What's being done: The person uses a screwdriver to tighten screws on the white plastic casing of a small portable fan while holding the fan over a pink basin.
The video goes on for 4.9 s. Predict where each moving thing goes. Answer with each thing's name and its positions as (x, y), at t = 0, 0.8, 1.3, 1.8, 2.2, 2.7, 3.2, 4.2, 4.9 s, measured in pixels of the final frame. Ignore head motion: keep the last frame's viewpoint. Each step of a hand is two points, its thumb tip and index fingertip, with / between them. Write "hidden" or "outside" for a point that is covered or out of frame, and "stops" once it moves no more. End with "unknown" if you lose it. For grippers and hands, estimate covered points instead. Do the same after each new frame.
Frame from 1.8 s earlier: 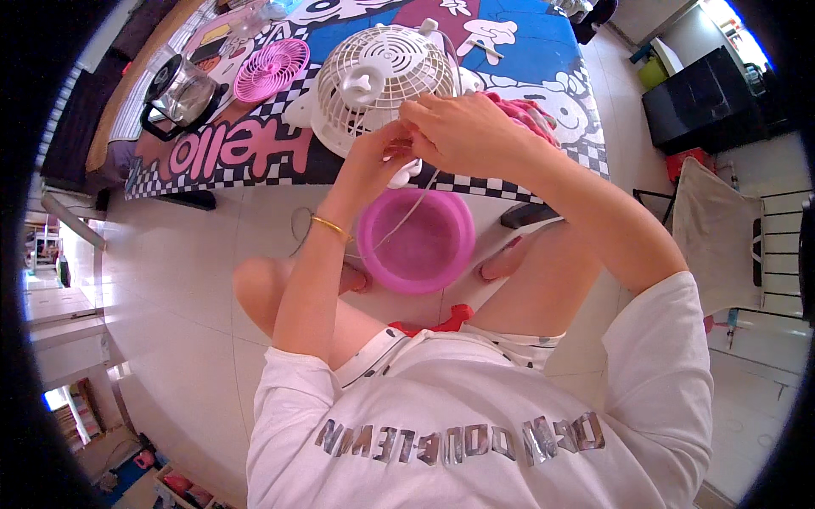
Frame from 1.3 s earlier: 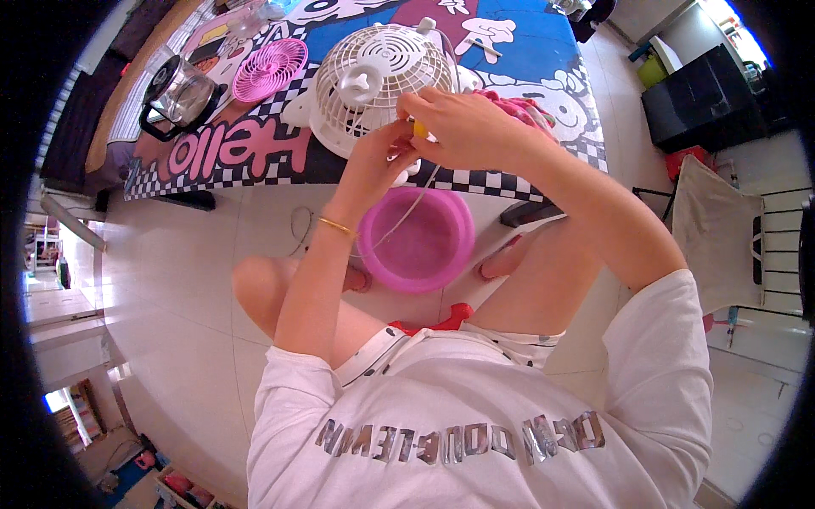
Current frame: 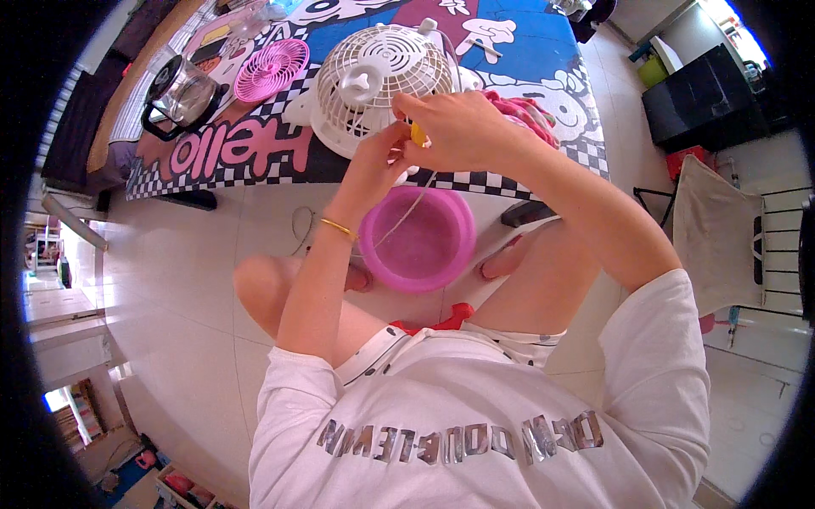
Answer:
white plastic fan: (385, 87) (385, 87) (385, 87) (383, 80) (376, 86) (389, 26) (335, 72) (448, 21) (431, 83)
yellow-handled screwdriver: (418, 134) (542, 87) (526, 91) (537, 97) stops
left hand: (419, 152)/(419, 134) (372, 182)/(349, 166) (393, 173)/(369, 168) (325, 153)/(308, 143) (298, 128)/(300, 115) (316, 69)/(328, 58) (295, 72)/(308, 48) (224, 114)/(244, 92) (239, 131)/(242, 116)
right hand: (401, 130)/(400, 107) (546, 86)/(553, 81) (531, 94)/(532, 84) (480, 65)/(484, 58) (449, 47)/(432, 62) outside (417, 109)/(373, 66) (524, 42)/(529, 27) (506, 66)/(484, 65)

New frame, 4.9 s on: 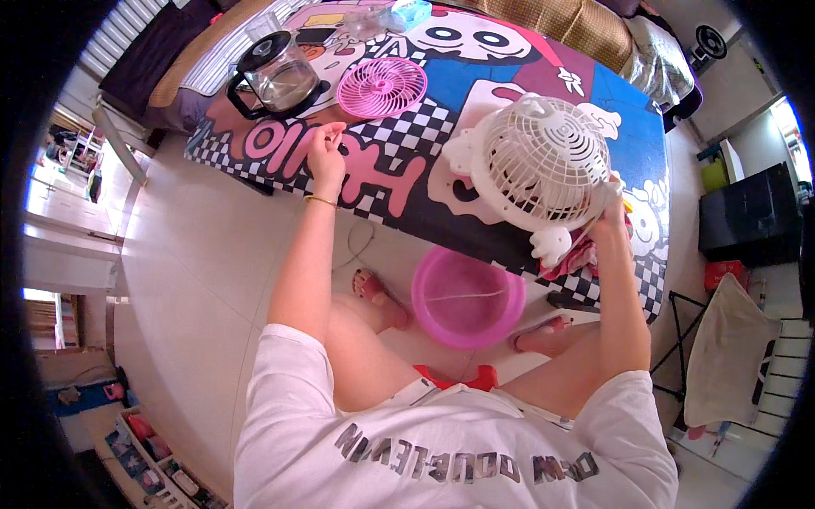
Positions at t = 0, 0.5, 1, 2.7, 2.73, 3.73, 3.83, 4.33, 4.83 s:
white plastic fan: (540, 163) (539, 167) (514, 174) (515, 180) (513, 179) (521, 170) stops
yellow-handled screwdriver: (627, 207) (627, 207) (627, 207) hidden hidden (647, 212) (588, 237) (542, 243) (520, 229)
left hand: (332, 136)/(340, 122) (350, 139)/(358, 125) (381, 144)/(355, 106) (455, 255)/(432, 198) (454, 254)/(431, 197) (485, 260)/(487, 252) (485, 247)/(497, 246) (481, 235)/(497, 239) (484, 234)/(499, 239)
right hand: (609, 167)/(589, 158) (608, 171)/(586, 163) (580, 140)/(562, 135) (629, 218)/(634, 203) (628, 218)/(633, 204) (646, 209)/(649, 198) (595, 238)/(599, 224) (540, 248)/(558, 236) (521, 232)/(529, 216)

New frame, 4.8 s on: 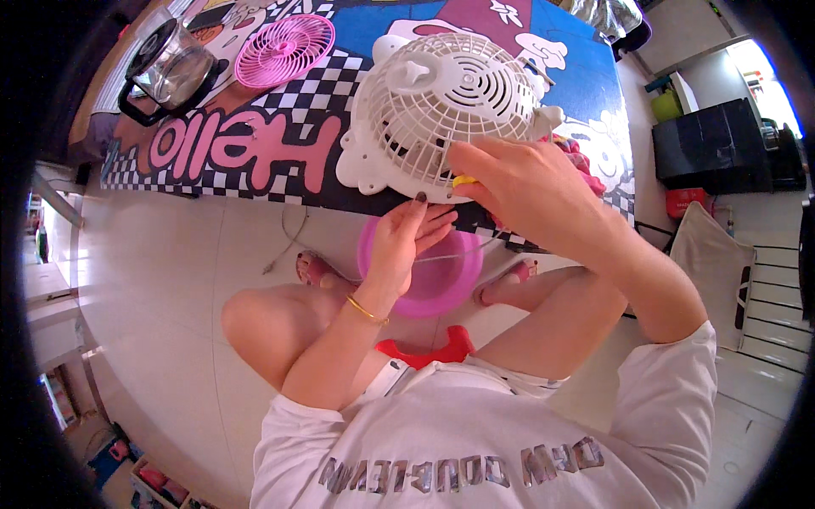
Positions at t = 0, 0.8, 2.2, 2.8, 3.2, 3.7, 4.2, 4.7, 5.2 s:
yellow-handled screwdriver: (463, 182) (450, 190) (447, 179) hidden hidden hidden hidden hidden hidden
left hand: (421, 193)/(440, 195) (419, 192)/(435, 196) (429, 208)/(419, 202) (450, 183)/(453, 157) (448, 184)/(444, 169) (450, 189)/(438, 177) (453, 181)/(443, 168) (442, 190)/(449, 179) (449, 190)/(450, 174)
right hand: (466, 187)/(473, 166) (472, 181)/(436, 165) (452, 182)/(447, 157) (455, 186)/(456, 160) (447, 183)/(453, 160) (457, 189)/(479, 169) (452, 188)/(456, 160) (454, 204)/(445, 173) (468, 190)/(449, 170)

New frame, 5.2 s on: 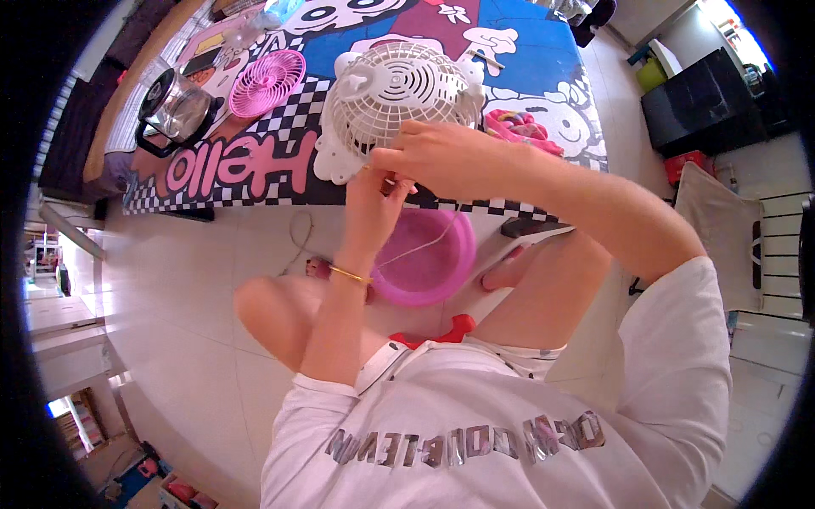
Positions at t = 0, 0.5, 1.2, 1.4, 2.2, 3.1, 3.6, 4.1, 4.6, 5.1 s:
yellow-handled screwdriver: hidden (405, 167) (398, 162) hidden hidden hidden hidden hidden (403, 159) (434, 128)
left hand: (407, 173)/(404, 160) (406, 170)/(399, 164) (402, 169)/(396, 159) (410, 165)/(396, 154) (410, 160)/(394, 146) (409, 170)/(401, 154) (397, 165)/(390, 147) (401, 162)/(396, 136) (406, 167)/(399, 146) (403, 164)/(393, 142)
right hand: (416, 168)/(395, 153) (408, 183)/(402, 153) (404, 176)/(392, 160) (405, 162)/(398, 140) (404, 166)/(391, 141) (408, 163)/(395, 142) (396, 166)/(392, 139) (393, 159)/(399, 132) (383, 160)/(389, 126) (384, 151)/(380, 122)

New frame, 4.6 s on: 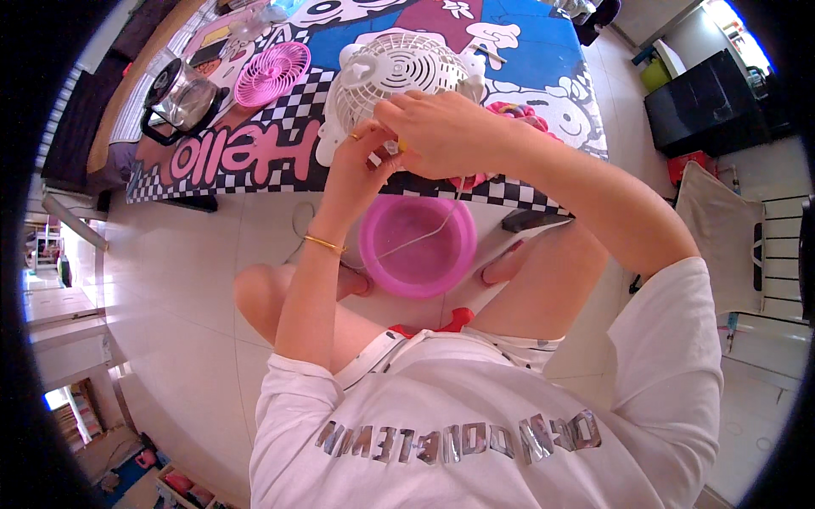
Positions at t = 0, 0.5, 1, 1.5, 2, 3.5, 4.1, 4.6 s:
white plastic fan: (401, 79) (401, 79) (401, 79) (401, 79) (401, 79) (401, 79) (401, 79) (399, 104)
yellow-handled screwdriver: (402, 145) (432, 115) (465, 83) (499, 53) (493, 166) (513, 107) (524, 108) (524, 108)
left hand: (406, 156)/(399, 135) (402, 153)/(393, 132) (407, 158)/(387, 146) (393, 174)/(374, 159) (449, 225)/(453, 206) (425, 197)/(433, 191) (418, 196)/(427, 185) (394, 186)/(410, 175)
right hand: (383, 147)/(389, 114) (384, 138)/(381, 111) (405, 152)/(382, 137) (498, 46)/(493, 48) (472, 175)/(478, 166) (506, 112)/(511, 102) (510, 124)/(504, 114) (481, 63)/(458, 79)

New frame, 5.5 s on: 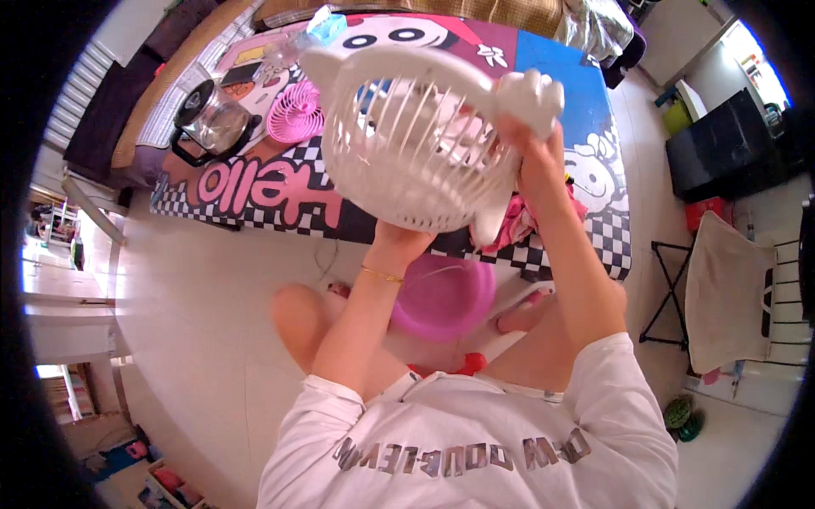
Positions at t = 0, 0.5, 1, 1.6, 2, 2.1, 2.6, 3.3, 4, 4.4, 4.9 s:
white plastic fan: (420, 137) (386, 218) (478, 119) (461, 146) (456, 151) (456, 151) (456, 151) (456, 151) (456, 151) (456, 147) (450, 151)
left hand: (393, 179)/(423, 165) (387, 181)/(412, 168) (361, 183)/(373, 169) (326, 181)/(364, 151) (329, 186)/(375, 158) (333, 184)/(381, 158) (270, 178)/(293, 162) (267, 184)/(282, 179) (393, 217)/(383, 196) (449, 231)/(420, 207) (413, 232)/(390, 204)
right hand: (504, 123)/(502, 97) (465, 279)/(452, 234) (554, 153)/(548, 134) (531, 165)/(519, 162) (426, 228)/(419, 211) (394, 219)/(385, 204) (313, 178)/(312, 171) (302, 166)/(303, 162) (532, 215)/(531, 205) (525, 205)/(555, 174) (499, 213)/(529, 184)

